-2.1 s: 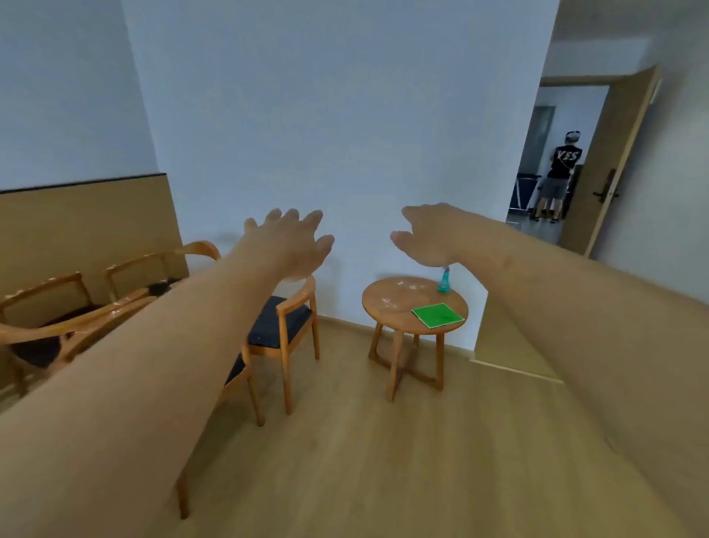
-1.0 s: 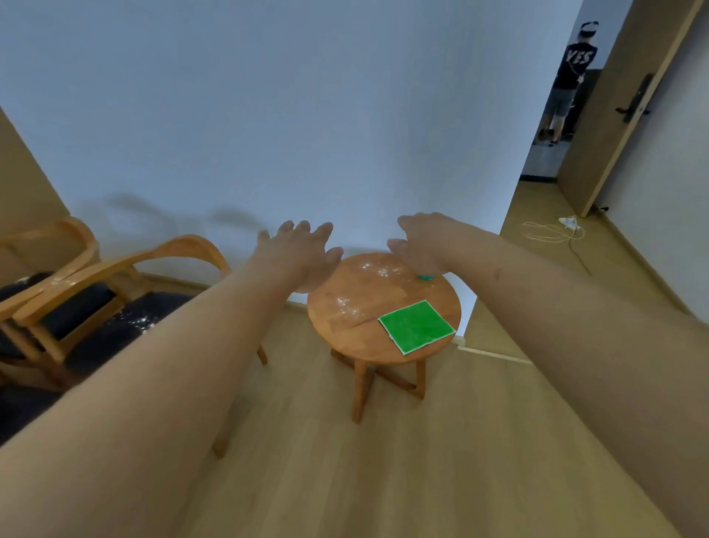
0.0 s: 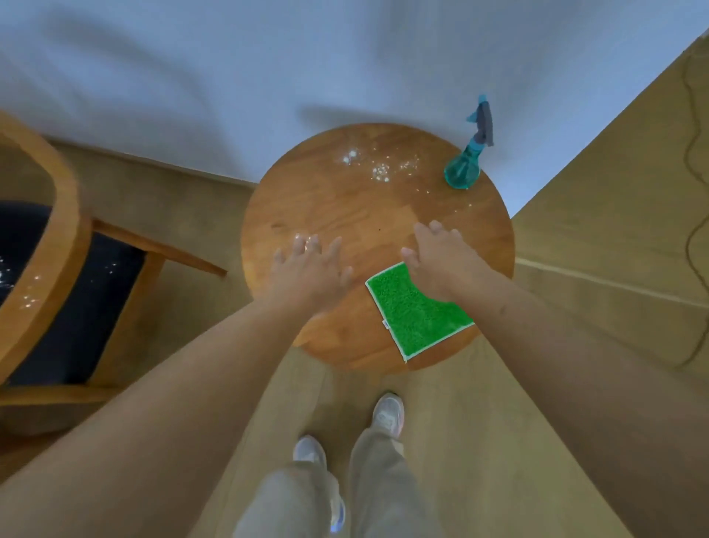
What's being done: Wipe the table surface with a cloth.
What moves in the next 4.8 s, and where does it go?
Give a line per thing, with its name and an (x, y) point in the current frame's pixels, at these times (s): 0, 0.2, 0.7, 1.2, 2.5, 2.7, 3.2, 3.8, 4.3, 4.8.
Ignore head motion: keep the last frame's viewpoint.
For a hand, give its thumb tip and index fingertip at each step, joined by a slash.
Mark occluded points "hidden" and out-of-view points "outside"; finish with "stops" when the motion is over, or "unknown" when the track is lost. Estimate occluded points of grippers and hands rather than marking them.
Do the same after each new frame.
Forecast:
green cleaning cloth with white trim: (417, 311) (417, 311) (415, 297) (331, 233) (275, 210) (271, 264) (293, 317) (323, 336) (412, 300) (396, 332)
left hand: (349, 261)/(338, 229) (352, 274)/(341, 248) (300, 279)/(279, 256) (259, 257)/(237, 244) (233, 250)/(254, 255) (221, 272)/(245, 270) (231, 287)/(259, 297) (280, 276)/(262, 260) (311, 266)/(281, 255) (322, 267)/(282, 256)
right hand: (406, 245)/(419, 220) (402, 265)/(415, 243) (390, 288)/(422, 274) (307, 231)/(328, 205) (252, 209)/(261, 183) (245, 280)/(240, 253) (267, 337)/(258, 309) (293, 366)/(291, 334) (395, 290)/(419, 273) (375, 331)/(384, 306)

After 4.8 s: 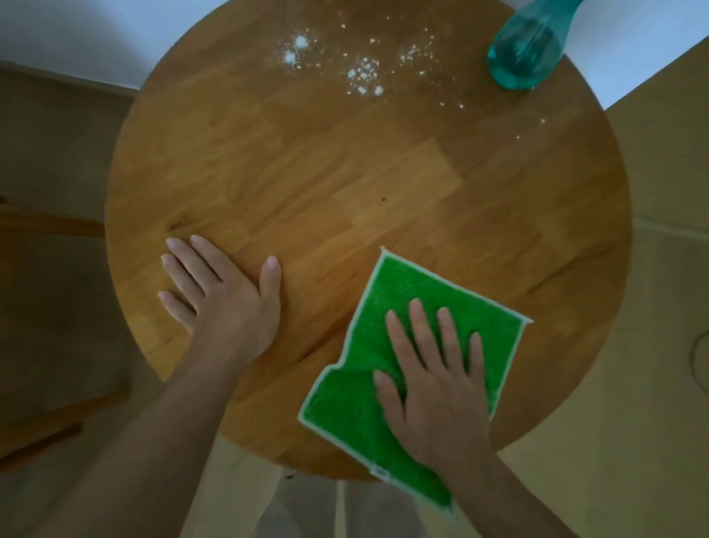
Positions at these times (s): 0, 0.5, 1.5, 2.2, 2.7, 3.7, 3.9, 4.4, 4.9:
green cleaning cloth with white trim: (419, 375) (541, 227) (554, 167) (332, 71) (371, 46) (265, 47) (289, 53) (168, 247) (327, 47)
teal spray bottle with grey trigger head: (545, 20) (545, 20) (554, 54) outside outside outside outside outside outside
left hand: (271, 254)/(192, 236) (374, 205)/(253, 145) (597, 8)/outside outside outside outside outside outside outside
right hand: (379, 370)/(392, 317) (507, 186)/(559, 168) (515, 131)/(564, 104) (271, 47)/(302, 3) (332, 21)/outside (209, 19)/outside (222, 19)/outside (85, 270)/(97, 237) (260, 28)/outside

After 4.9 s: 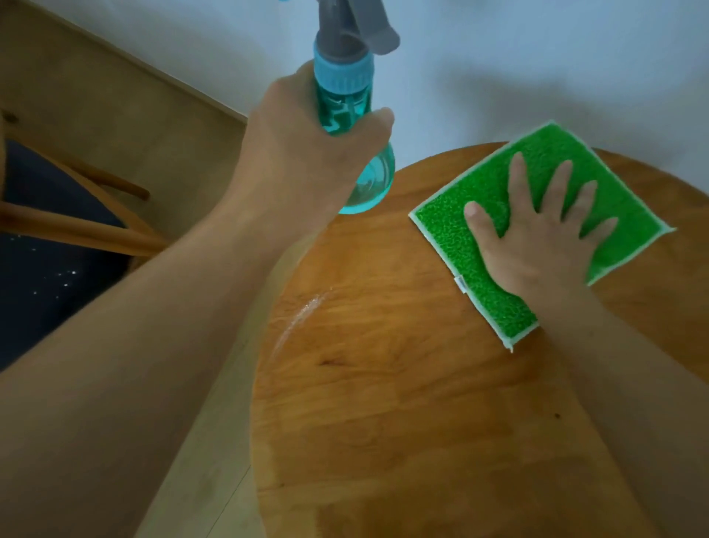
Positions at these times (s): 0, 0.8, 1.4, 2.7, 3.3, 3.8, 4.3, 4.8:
green cleaning cloth with white trim: (537, 231) (396, 293) (470, 239) (674, 272) (656, 401) (431, 316) (315, 471) (362, 361)
teal spray bottle with grey trigger head: (345, 105) (401, 101) (374, 96) (549, 154) (596, 168) stops
left hand: (387, 100)/(363, 100) (443, 99)/(411, 97) (426, 89)/(397, 86) (596, 153)/(564, 139) (594, 193)/(513, 135) (286, 276)/(291, 258) (208, 414)/(213, 368) (243, 467)/(241, 409)
right hand: (477, 200)/(525, 156) (349, 275)/(365, 220) (419, 214)/(458, 169) (651, 229)/(682, 193) (600, 366)/(635, 335) (372, 311)/(404, 251) (250, 509)/(248, 433) (307, 368)/(321, 308)

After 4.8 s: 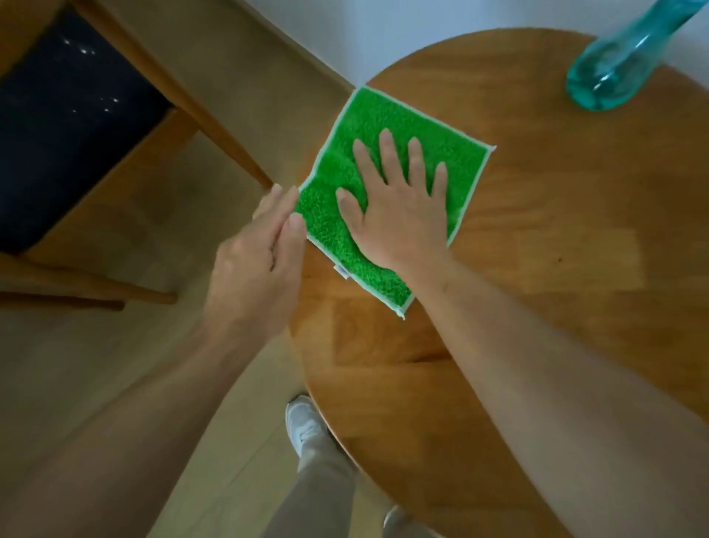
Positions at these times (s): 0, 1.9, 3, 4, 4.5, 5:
green cleaning cloth with white trim: (393, 197) (694, 392) (622, 278) (369, 273) (491, 482) outside
left hand: (294, 212)/(293, 179) (596, 388)/(582, 324) (416, 272)/(375, 235) (328, 240)/(301, 197) (513, 340)/(467, 277) (672, 411)/(605, 331)
right hand: (345, 189)/(365, 143) (654, 355)/(661, 319) (582, 241)/(620, 210) (294, 276)/(331, 203) (445, 528)/(437, 466) outside

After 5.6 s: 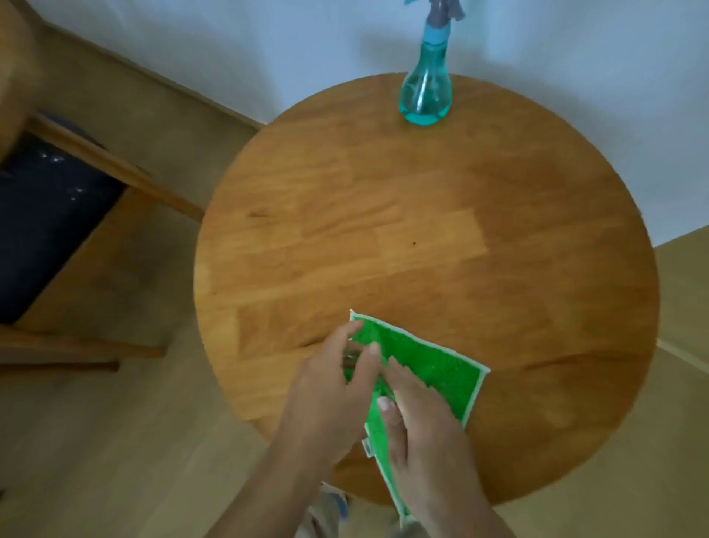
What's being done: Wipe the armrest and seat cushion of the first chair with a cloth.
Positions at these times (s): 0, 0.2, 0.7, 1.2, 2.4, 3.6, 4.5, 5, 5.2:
green cleaning cloth with white trim: (419, 394) (275, 436) outside outside outside outside outside outside outside
left hand: (381, 346)/(375, 319) (274, 378)/(282, 349) outside outside outside outside outside unknown
right hand: (383, 387)/(365, 361) (257, 351)/(250, 353) outside outside outside outside outside unknown

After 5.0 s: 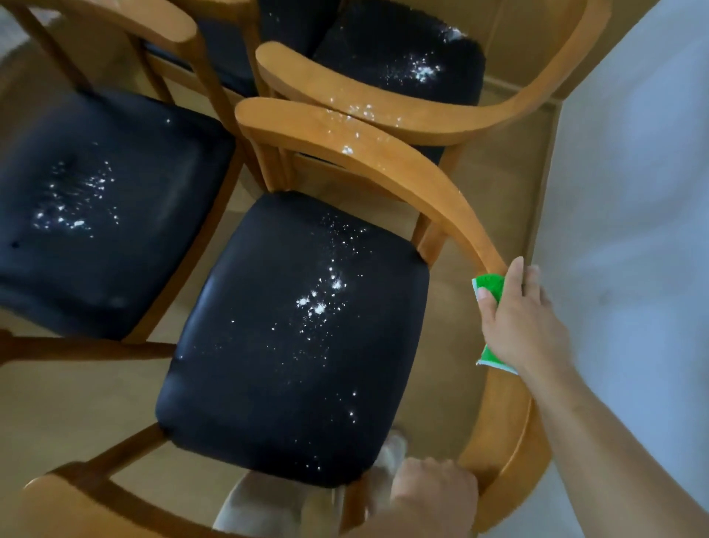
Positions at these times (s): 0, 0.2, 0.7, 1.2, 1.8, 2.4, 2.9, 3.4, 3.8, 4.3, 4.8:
green cleaning cloth with white trim: (464, 314) (447, 278) (412, 199) (368, 148) (342, 132) (401, 170) (346, 137) (392, 125) (299, 95) (379, 146) (317, 198)

